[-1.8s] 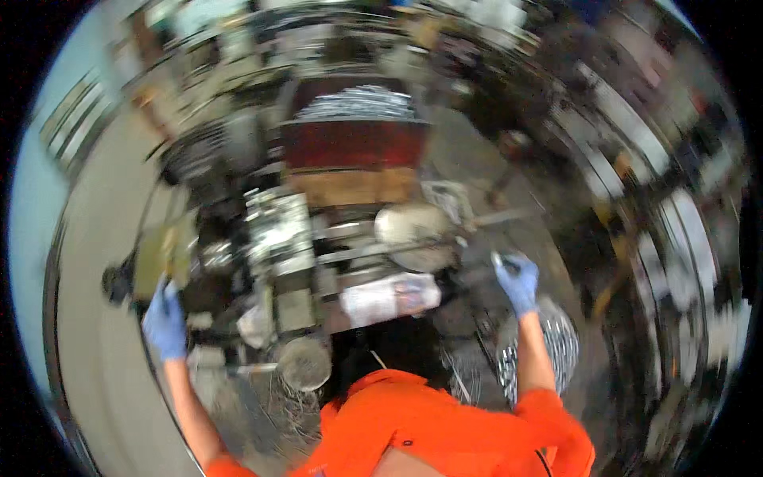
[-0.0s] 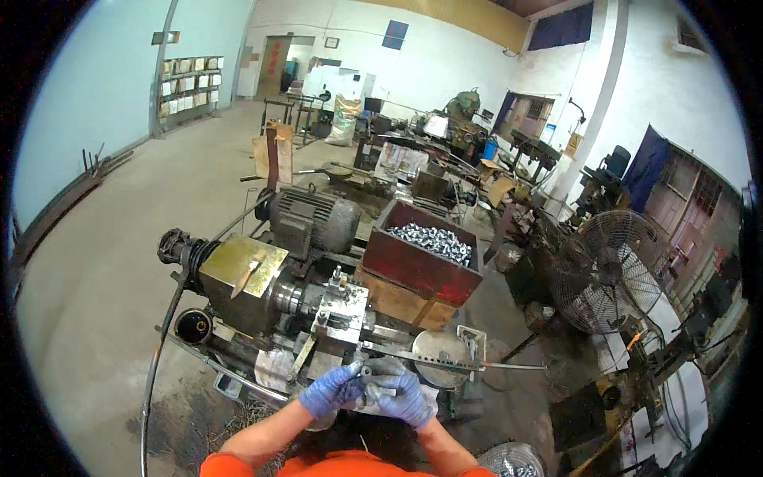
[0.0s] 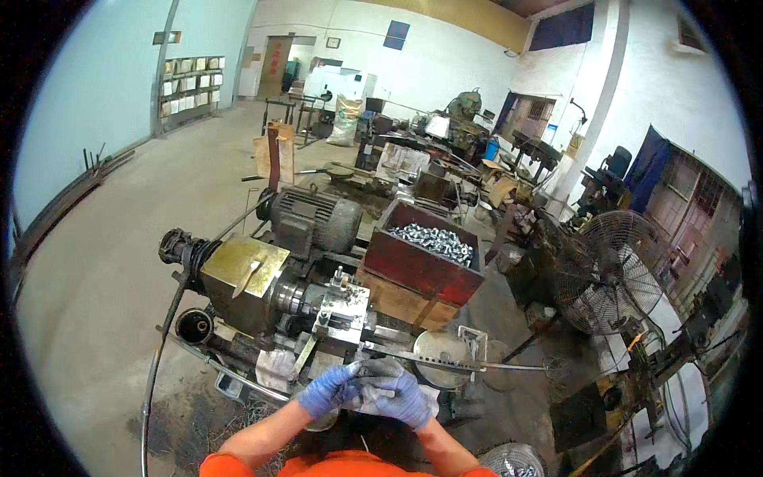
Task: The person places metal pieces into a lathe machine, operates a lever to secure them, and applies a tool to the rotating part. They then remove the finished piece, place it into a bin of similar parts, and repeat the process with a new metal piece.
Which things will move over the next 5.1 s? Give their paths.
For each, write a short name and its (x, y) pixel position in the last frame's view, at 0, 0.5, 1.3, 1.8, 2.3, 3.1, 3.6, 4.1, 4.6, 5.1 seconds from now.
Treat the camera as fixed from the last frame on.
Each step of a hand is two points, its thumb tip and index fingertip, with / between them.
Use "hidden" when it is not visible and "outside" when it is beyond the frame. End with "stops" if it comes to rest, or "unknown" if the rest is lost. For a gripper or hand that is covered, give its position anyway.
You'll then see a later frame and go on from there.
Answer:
long steel clamping lever: (155, 364) (155, 364) (155, 364) (138, 370) (122, 327) (128, 360) stops
cross-slide lever with round hub: (244, 380) (244, 380) (244, 380) (244, 380) (244, 380) (244, 380) (217, 374) stops
carriage feed lever with disc: (513, 366) (513, 366) (513, 366) (513, 366) (505, 367) (496, 368) (502, 411) (504, 432) (503, 432) hidden
steel lathe tool carriage: (343, 310) (343, 310) (343, 310) (343, 310) (343, 310) (343, 310) (330, 309) (326, 310) (327, 309) (336, 311)
small steel bushing: (362, 372) (337, 368) (306, 307) stops
left hand: (354, 364)/(368, 372) (342, 364)/(339, 363) (134, 379)/(127, 376) (137, 397)/(132, 397) (123, 348)/(117, 340) (192, 374)/(186, 368) (181, 340)/(183, 350) stops
right hand: (364, 394)/(361, 383) (333, 389)/(337, 380) (295, 319)/(310, 302) (290, 321)/(314, 313) (295, 311)/(311, 309) (504, 377)/(515, 365) (515, 428)/(527, 429) (526, 469)/(534, 470) (521, 470)/(532, 472) unknown

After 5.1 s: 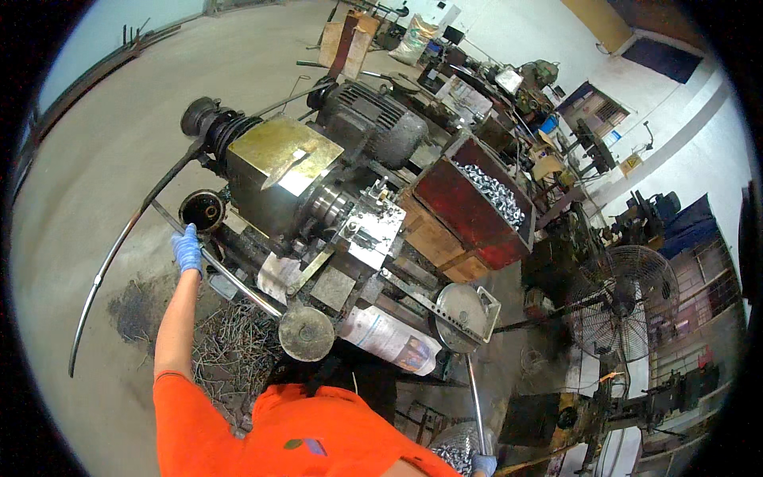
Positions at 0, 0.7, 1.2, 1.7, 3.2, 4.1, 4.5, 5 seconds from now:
long steel clamping lever: (113, 250) (113, 250) (113, 250) (113, 250) (113, 250) (113, 250) (113, 250) (129, 231)
carriage feed lever with disc: hidden hidden hidden hidden (473, 396) (514, 346) stops
left hand: (192, 224)/(192, 231) (193, 222)/(194, 233) (192, 222)/(194, 230) (191, 223)/(192, 232) (185, 222)/(187, 232) (220, 273)/(211, 265) (219, 286)/(211, 281) (145, 233)/(146, 230)

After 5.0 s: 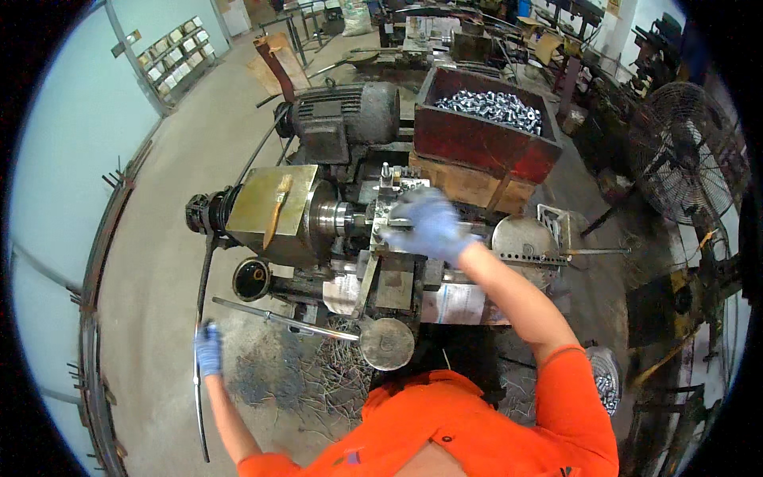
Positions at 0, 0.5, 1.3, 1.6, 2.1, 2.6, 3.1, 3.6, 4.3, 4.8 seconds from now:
long steel clamping lever: (199, 334) (221, 335) (218, 315) (215, 289) (211, 300) (208, 310) (202, 320) (206, 323) (221, 329) (225, 347)
small steel bushing: (356, 221) (352, 220) (457, 108) hidden hidden hidden hidden hidden hidden hidden
small steel bushing: hidden hidden hidden hidden hidden hidden hidden (562, 370) (603, 295) (355, 221)
left hand: (214, 327)/(214, 324) (230, 356)/(227, 368) (227, 326)/(224, 329) (223, 327)/(225, 334) (237, 316)/(237, 324) (215, 323)/(218, 331) (213, 322)/(213, 331) (215, 326)/(216, 334) (230, 332)/(228, 332) (236, 368)/(224, 367)
right hand: (390, 234)/(399, 216) (339, 245)/(355, 227) (430, 150)/(438, 118) (509, 292)/(515, 283) (572, 387)/(579, 391) (567, 372)/(574, 378) (564, 376)/(574, 379) (561, 371)/(571, 377) (606, 296)/(597, 297) (346, 246)/(366, 227)

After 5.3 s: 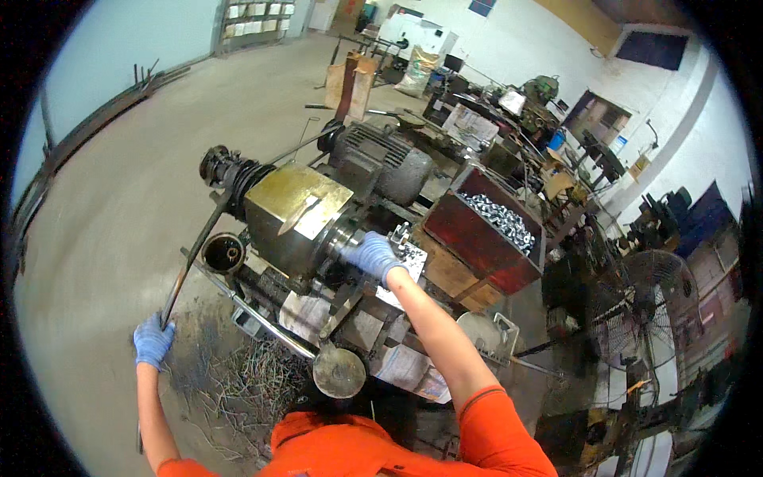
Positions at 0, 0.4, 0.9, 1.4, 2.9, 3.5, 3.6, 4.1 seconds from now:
long steel clamping lever: (170, 302) (170, 306) (145, 257) (158, 272) (151, 278) stops
small steel bushing: (354, 243) (353, 245) (356, 242) (364, 256) stops
left hand: (175, 319)/(163, 314) (167, 326)/(158, 320) (127, 270)/(123, 264) (178, 274)/(167, 260) (299, 238)/(298, 223) (188, 273)/(188, 271) (209, 303)/(206, 302) (231, 306)/(229, 301)
right hand: (348, 247)/(362, 246) (344, 241)/(359, 246) (349, 242)/(361, 251) (379, 288)/(388, 289) (450, 397)/(452, 399) (516, 381)/(516, 387) (527, 380)/(526, 388) (525, 385)/(528, 390)

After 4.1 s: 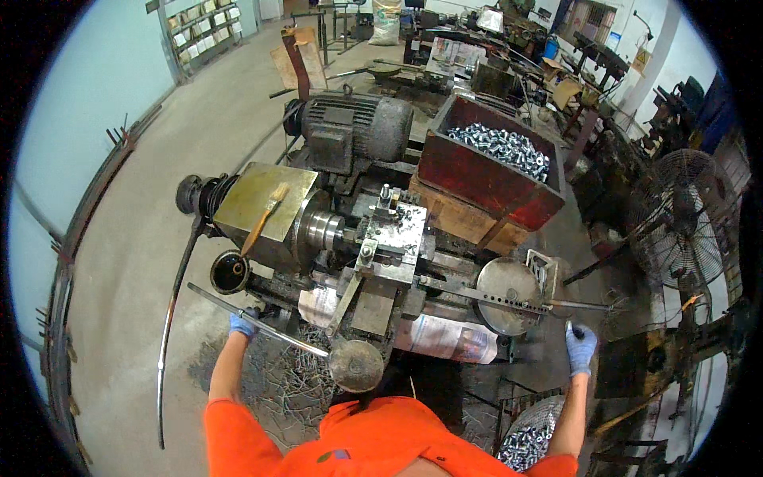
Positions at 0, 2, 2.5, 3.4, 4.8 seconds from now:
carriage feed lever with disc: (582, 305) (546, 374) (545, 380) stops
left hand: (255, 320)/(252, 316) (222, 293)/(226, 296) stops
right hand: (568, 324)/(572, 329) (566, 425)/(572, 427) (563, 433)/(566, 434) (558, 435)/(564, 436) (552, 439)/(558, 442)

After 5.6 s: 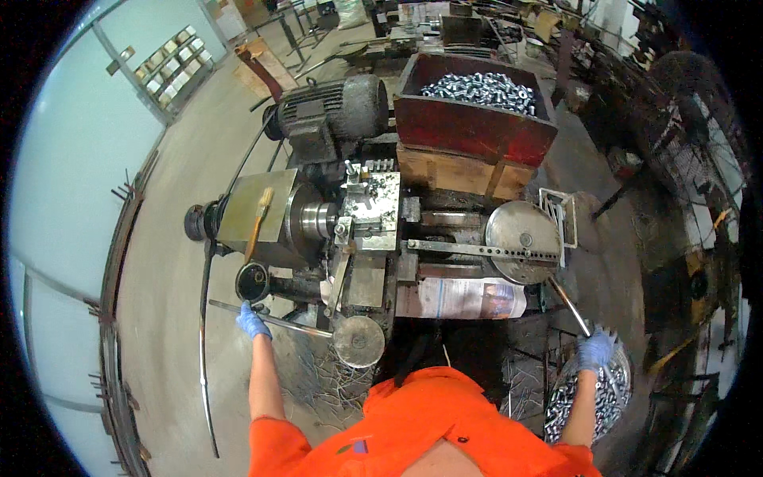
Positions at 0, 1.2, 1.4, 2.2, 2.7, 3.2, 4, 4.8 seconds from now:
wooden-handled brush: (258, 223) (258, 223) (258, 223) (258, 223) (258, 223) (258, 223) (258, 223) (324, 228)
carriage feed lever with disc: (575, 312) (604, 245) stops
small steel bushing: (336, 222) (336, 222) (336, 222) (336, 222) (336, 222) (320, 217) (322, 215) (313, 223)
left hand: (248, 299)/(254, 301) (310, 320)/(303, 320) (297, 323)/(292, 324) (322, 320)/(325, 321) (312, 360)/(306, 364) (204, 340)/(203, 345) (228, 302)/(212, 292) (313, 249)/(312, 233)
right hand: (584, 334)/(600, 325) (555, 318)/(564, 318) (560, 316)/(568, 318) (548, 321)/(554, 320) (495, 270)/(504, 263) (325, 231)/(344, 216) (327, 219)/(351, 207) (498, 272)/(505, 259)

